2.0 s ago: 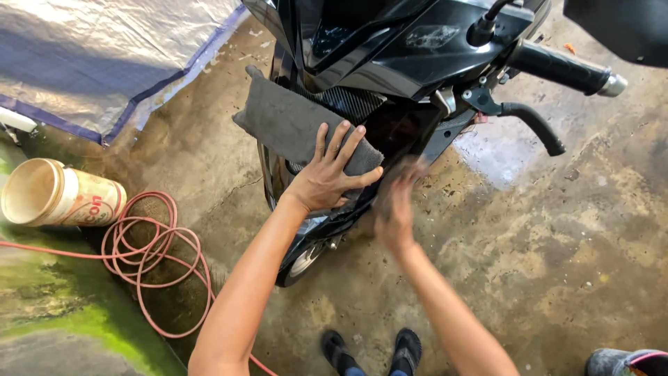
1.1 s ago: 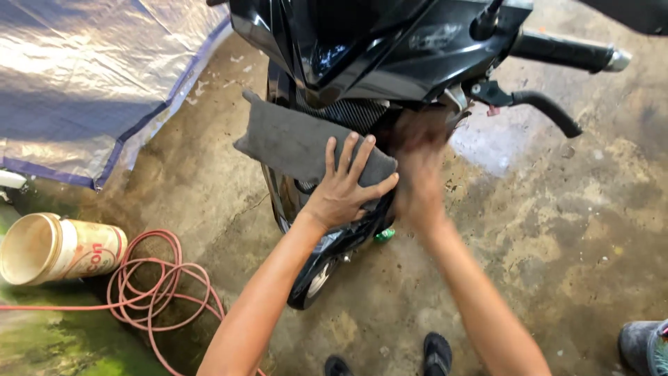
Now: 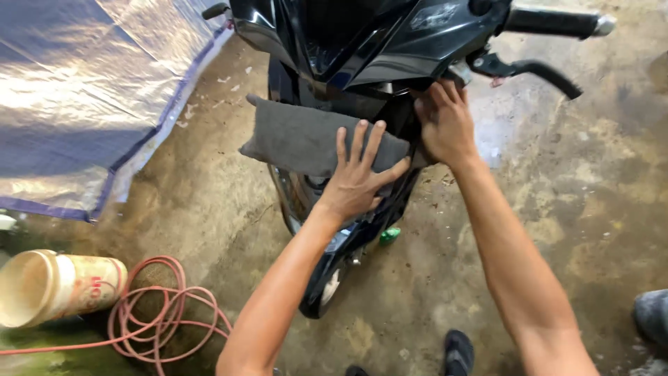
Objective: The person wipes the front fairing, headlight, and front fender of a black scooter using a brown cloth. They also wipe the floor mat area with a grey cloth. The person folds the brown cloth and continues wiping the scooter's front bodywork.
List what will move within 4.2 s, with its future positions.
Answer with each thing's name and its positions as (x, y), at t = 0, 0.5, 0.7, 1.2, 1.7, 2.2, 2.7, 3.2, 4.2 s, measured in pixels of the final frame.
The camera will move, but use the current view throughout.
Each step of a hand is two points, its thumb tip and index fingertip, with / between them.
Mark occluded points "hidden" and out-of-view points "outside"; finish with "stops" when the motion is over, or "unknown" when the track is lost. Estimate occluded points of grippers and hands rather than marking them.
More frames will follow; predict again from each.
brown cloth: (426, 131) (423, 128) (411, 176) (416, 183) (422, 185) (391, 229) (367, 227) (343, 236) (369, 226)
left hand: (376, 192)/(410, 157) (375, 194)/(410, 158) (375, 194)/(407, 159) (369, 210)/(404, 179) (350, 207)/(407, 180) (363, 212)/(412, 188) (373, 220)/(413, 195) (364, 216)/(401, 196) (345, 204)/(349, 169)
right hand: (414, 106)/(420, 85) (414, 122)/(415, 94) (392, 199)/(397, 175) (406, 192)/(403, 176) (409, 195)/(408, 177) (396, 235)/(380, 222) (384, 240)/(361, 231) (344, 253)/(325, 237) (395, 249)/(364, 228)

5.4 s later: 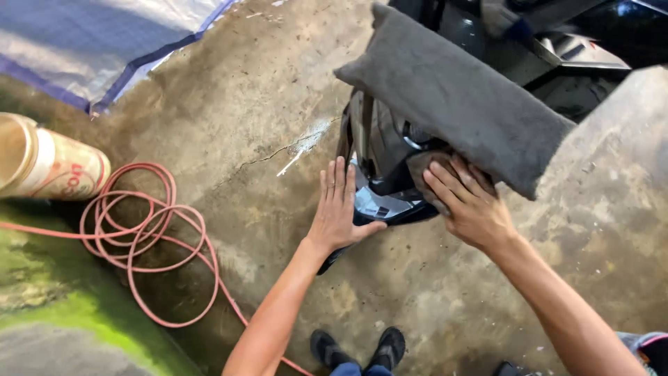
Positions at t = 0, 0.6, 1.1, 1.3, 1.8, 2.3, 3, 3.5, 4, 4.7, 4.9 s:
brown cloth: (436, 175) (378, 159) (390, 171) (390, 167) (402, 179) (385, 147) (423, 176) (418, 183) (417, 183) (431, 172) (394, 198)
left hand: (386, 228)/(350, 165) (378, 243)/(347, 191) (339, 221)/(319, 191) (351, 236)/(328, 206) (413, 209)/(388, 181) (403, 150)/(371, 129) (462, 188)/(431, 168) (453, 194)/(425, 170) (460, 192)/(426, 170) (466, 202)/(452, 177) (422, 215)/(406, 187)
right hand: (437, 199)/(425, 172) (372, 185)/(352, 160) (415, 213)/(375, 193) (400, 197)/(373, 174) (420, 170)/(416, 148) (532, 107)/(541, 80) (537, 155)/(542, 85) (529, 161)/(538, 84) (524, 151)/(536, 77) (530, 148)/(542, 74) (528, 155)/(538, 80)

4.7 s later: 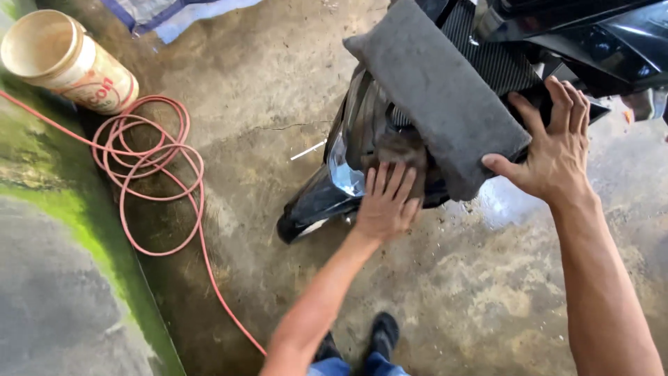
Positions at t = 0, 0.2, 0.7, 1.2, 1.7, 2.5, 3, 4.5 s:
brown cloth: (397, 162) (358, 176) (346, 173) (342, 179) (349, 195) (368, 189) (364, 189) (375, 171)
left hand: (419, 201)/(413, 171) (377, 201)/(371, 169) (357, 194)/(356, 169) (353, 197)/(351, 175) (362, 210)/(359, 189) (381, 204)/(380, 185) (382, 202)/(380, 188) (391, 181)/(379, 149)
right hand: (481, 158)/(512, 98) (477, 164)/(508, 102) (473, 161)/(504, 100) (474, 168)/(506, 102) (461, 179)/(493, 129) unknown

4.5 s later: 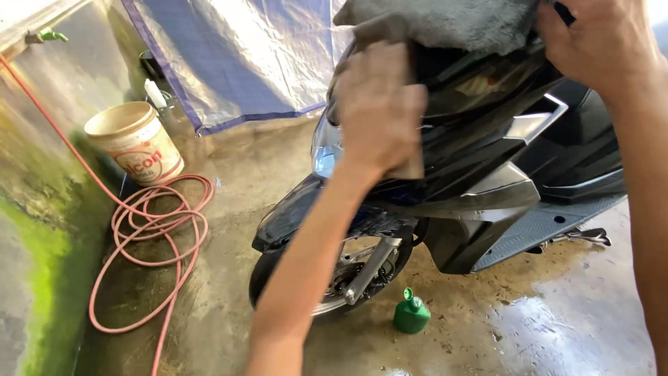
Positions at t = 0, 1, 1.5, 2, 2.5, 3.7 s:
brown cloth: (388, 89) (465, 124) (417, 129) (351, 154) (377, 111) (414, 99)
left hand: (414, 96)/(393, 52) (477, 179)/(488, 134) (449, 164)/(447, 118) (366, 148)/(334, 124) (399, 122)/(392, 76) (446, 100)/(413, 58)
right hand: (552, 9)/outside (586, 4)/outside outside/(580, 11) outside (565, 4)/outside (563, 2)/outside

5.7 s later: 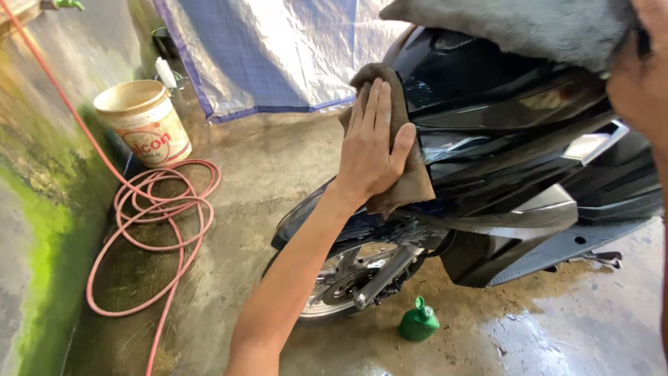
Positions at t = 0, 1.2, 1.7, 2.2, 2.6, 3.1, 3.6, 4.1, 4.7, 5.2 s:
brown cloth: (390, 141) (433, 123) (422, 148) (491, 159) (363, 193) (426, 308) (444, 351) (436, 366) (478, 300) (489, 347)
left hand: (415, 123)/(392, 77) (463, 137)/(462, 75) (472, 192)/(459, 138) (497, 212)/(513, 172) (382, 236)/(388, 201) (403, 294)/(408, 256) (439, 323)/(443, 314) (458, 328)/(484, 332) (423, 297)/(409, 289) (534, 303)/(494, 306)

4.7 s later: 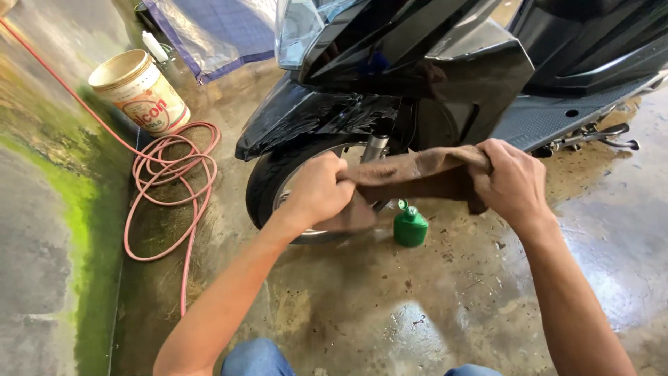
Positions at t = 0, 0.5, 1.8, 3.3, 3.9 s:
brown cloth: (407, 180) (409, 210) (385, 203) (360, 168) (377, 64)
left hand: (353, 183)/(346, 181) (428, 158)/(419, 181) (366, 187)/(355, 198) (351, 101)/(345, 85) (274, 87)/(270, 75)
right hand: (469, 168)/(477, 159) (400, 228)/(419, 184) (423, 166)/(423, 172) (375, 150)/(374, 124) (336, 104)/(310, 78)

